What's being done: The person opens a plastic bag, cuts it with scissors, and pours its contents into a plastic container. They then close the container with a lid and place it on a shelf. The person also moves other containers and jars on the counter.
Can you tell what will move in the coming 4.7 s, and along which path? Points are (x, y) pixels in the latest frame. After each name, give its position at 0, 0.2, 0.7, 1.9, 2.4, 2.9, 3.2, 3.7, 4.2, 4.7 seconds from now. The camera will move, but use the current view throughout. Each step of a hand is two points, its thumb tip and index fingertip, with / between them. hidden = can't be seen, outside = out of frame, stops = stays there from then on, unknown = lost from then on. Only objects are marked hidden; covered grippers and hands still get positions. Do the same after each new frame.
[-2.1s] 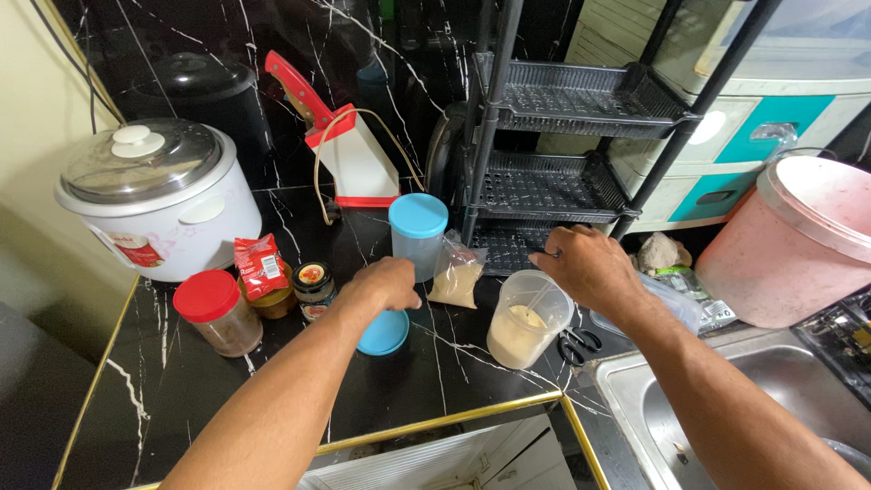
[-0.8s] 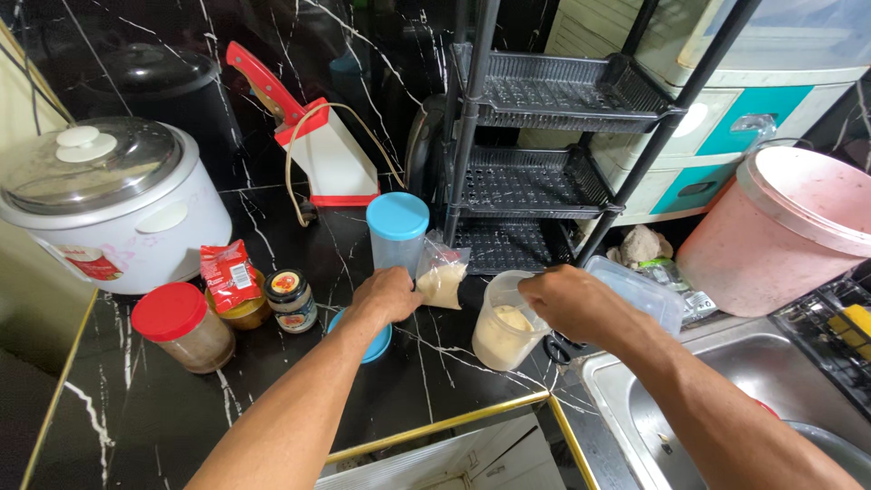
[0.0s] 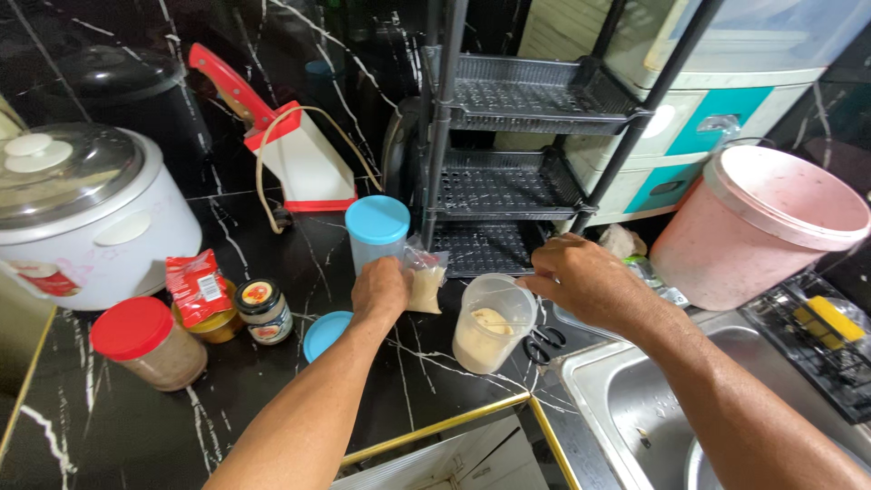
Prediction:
clear plastic sugar bag: (423, 280) (426, 279) (423, 280) (463, 269) (459, 283) (459, 287) (461, 287) (470, 286) stops
left hand: (411, 272)/(400, 272) (404, 272)/(407, 273) (406, 269)/(406, 268) (446, 296)/(442, 273) (453, 293)/(446, 266) (456, 299)/(442, 270) (460, 303)/(443, 271) (469, 298)/(450, 265) stops
right hand: (527, 285)/(551, 286) (530, 284)/(545, 282) (482, 280)/(491, 255) (472, 245)/(466, 240) (489, 259)/(482, 258) (494, 271)/(496, 273) (501, 274)/(502, 269) (510, 281)/(513, 276) stops

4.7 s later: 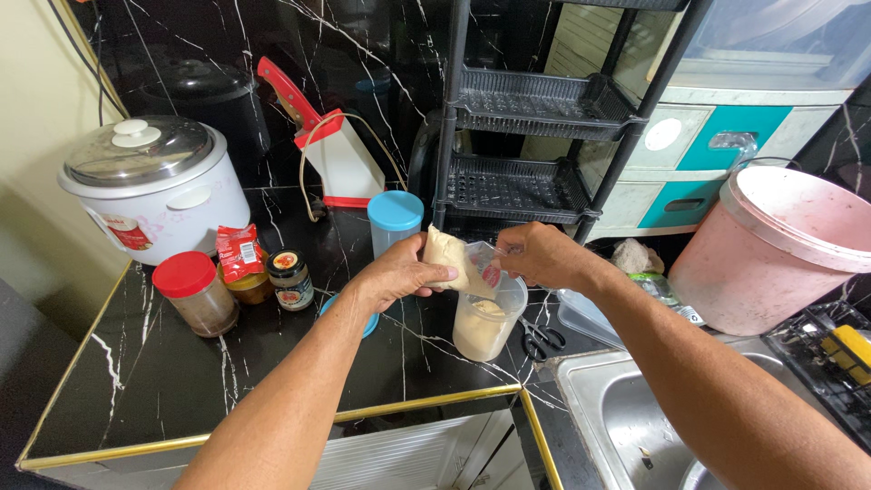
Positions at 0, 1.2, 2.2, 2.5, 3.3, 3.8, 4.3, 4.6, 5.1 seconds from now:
clear plastic sugar bag: (460, 263) (467, 258) (472, 257) (473, 257) (485, 263) (493, 259) (494, 255) (502, 247) (497, 253)
left hand: (455, 271)/(447, 249) (462, 268)/(451, 238) (462, 264)/(456, 240) (463, 261)/(459, 237) (479, 259)/(481, 235) (485, 253)/(485, 226) (479, 248)/(476, 232) (482, 246)/(474, 232) (466, 228)/(463, 225)
right hand: (492, 263)/(500, 264) (497, 268)/(507, 271) (495, 271)/(502, 275) (496, 270)/(503, 273) (500, 278)/(509, 259) (513, 278)/(516, 273) (517, 270)/(523, 249) (519, 235)/(523, 240) (518, 237)/(524, 247)

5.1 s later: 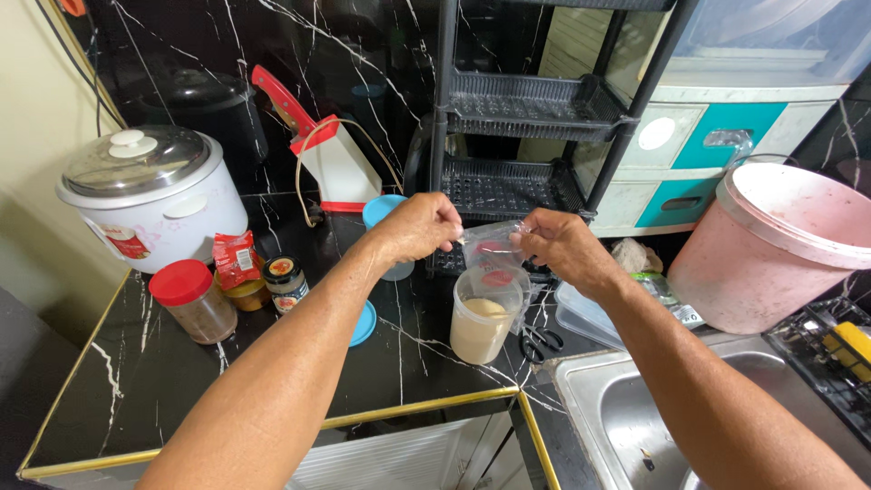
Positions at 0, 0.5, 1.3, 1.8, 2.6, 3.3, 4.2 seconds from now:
clear plastic sugar bag: (493, 253) (497, 259) (496, 253) (496, 252) (474, 249) (482, 246) (524, 240)
left hand: (461, 229)/(458, 226) (465, 234)/(461, 234) (474, 248)/(470, 244) (483, 260)/(480, 227) (463, 257)/(461, 243) (498, 261)/(488, 243) (518, 220)/(522, 221)
right hand: (513, 237)/(519, 247) (516, 241)/(522, 247) (508, 248)/(513, 230) (505, 267)/(503, 254) (507, 247)/(505, 242) (490, 247)/(481, 245) (542, 234)/(548, 218)

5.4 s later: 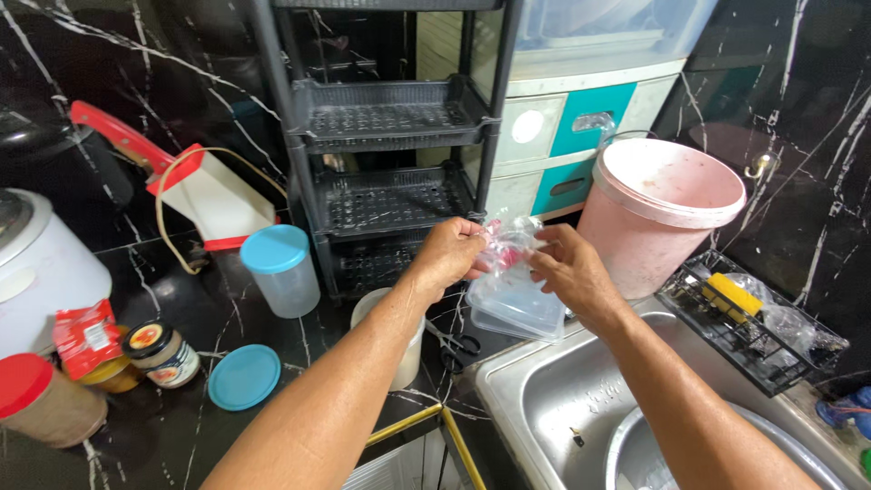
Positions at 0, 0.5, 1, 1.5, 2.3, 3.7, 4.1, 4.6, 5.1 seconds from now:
clear plastic sugar bag: (508, 252) (560, 241) (575, 274) (582, 274) stops
empty clear container with blue lid: (282, 271) (282, 271) (282, 271) (282, 271) (282, 271) (294, 301) (300, 302) stops
left hand: (487, 235)/(486, 238) (545, 232)/(538, 236) (577, 263)/(566, 271) (587, 264)/(577, 256) (437, 234)/(436, 242) (302, 309)/(258, 242) (299, 317)/(242, 254) (299, 318)/(241, 264) (301, 321)/(276, 270)
right hand: (527, 251)/(532, 235) (584, 251)/(580, 254) (589, 274)/(616, 269) (576, 278)/(576, 278) (454, 234)/(464, 234) (261, 265)/(268, 240) (272, 299)/(298, 279) (258, 304)/(290, 263) (242, 303)/(296, 258)

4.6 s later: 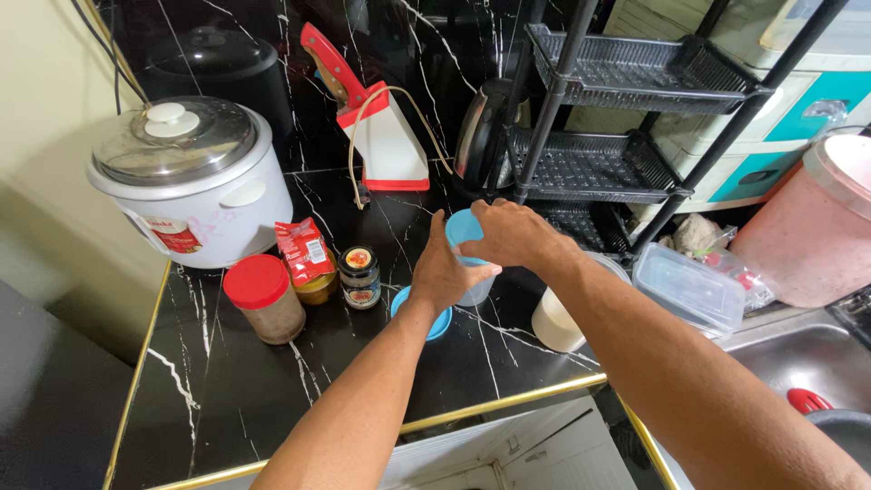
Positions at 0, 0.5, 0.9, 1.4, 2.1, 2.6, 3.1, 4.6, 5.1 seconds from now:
round blue lid: (422, 313) (422, 313) (422, 313) (422, 313) (422, 313) (422, 313) (422, 313) (428, 320) (472, 300)
left hand: (498, 274)/(437, 211) (499, 277)/(472, 222) (501, 279)/(467, 224) (462, 311)/(436, 256) (500, 287)/(470, 228) (491, 289)/(464, 229) (493, 291)/(467, 232) (458, 323)/(423, 266) (503, 312)/(460, 269)
right hand: (459, 253)/(482, 218) (443, 249)/(482, 213) (447, 251)/(483, 216) (446, 257)/(482, 215) (444, 250)/(486, 221) (446, 253)/(482, 219) (440, 250)/(484, 213) (542, 247)/(547, 231) (551, 259)/(548, 236)

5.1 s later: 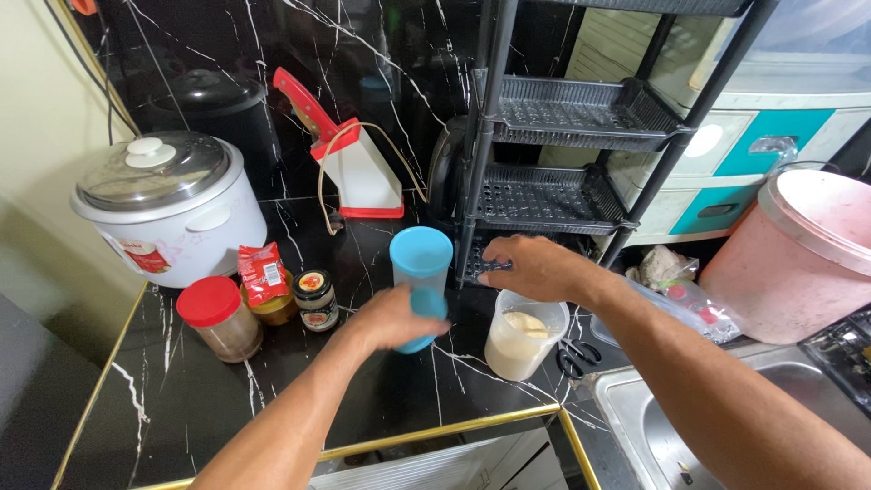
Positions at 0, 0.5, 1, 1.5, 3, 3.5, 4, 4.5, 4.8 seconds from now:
round blue lid: (419, 321) (519, 230) (535, 282) (515, 305) (516, 305) (517, 301) (513, 296) (508, 299) (461, 306)
clear plastic container of sugar: (523, 336) (523, 336) (523, 336) (521, 347) (521, 342) (523, 340) (521, 341) (518, 346) (469, 349)
left hand: (443, 333)/(410, 291) (519, 203)/(543, 212) (509, 333)/(488, 269) (548, 363)/(513, 285) (543, 355)/(511, 287) (543, 355)/(512, 284) (547, 356)/(520, 294) (544, 360)/(511, 295) (493, 365)/(457, 298)
right hand: (482, 281)/(486, 259) (520, 284)/(531, 187) (535, 333)/(529, 249) (510, 347)/(507, 273) (530, 339)/(509, 285) (505, 317)/(526, 277) (497, 318)/(523, 271) (489, 321)/(518, 277) (449, 338)/(468, 275)

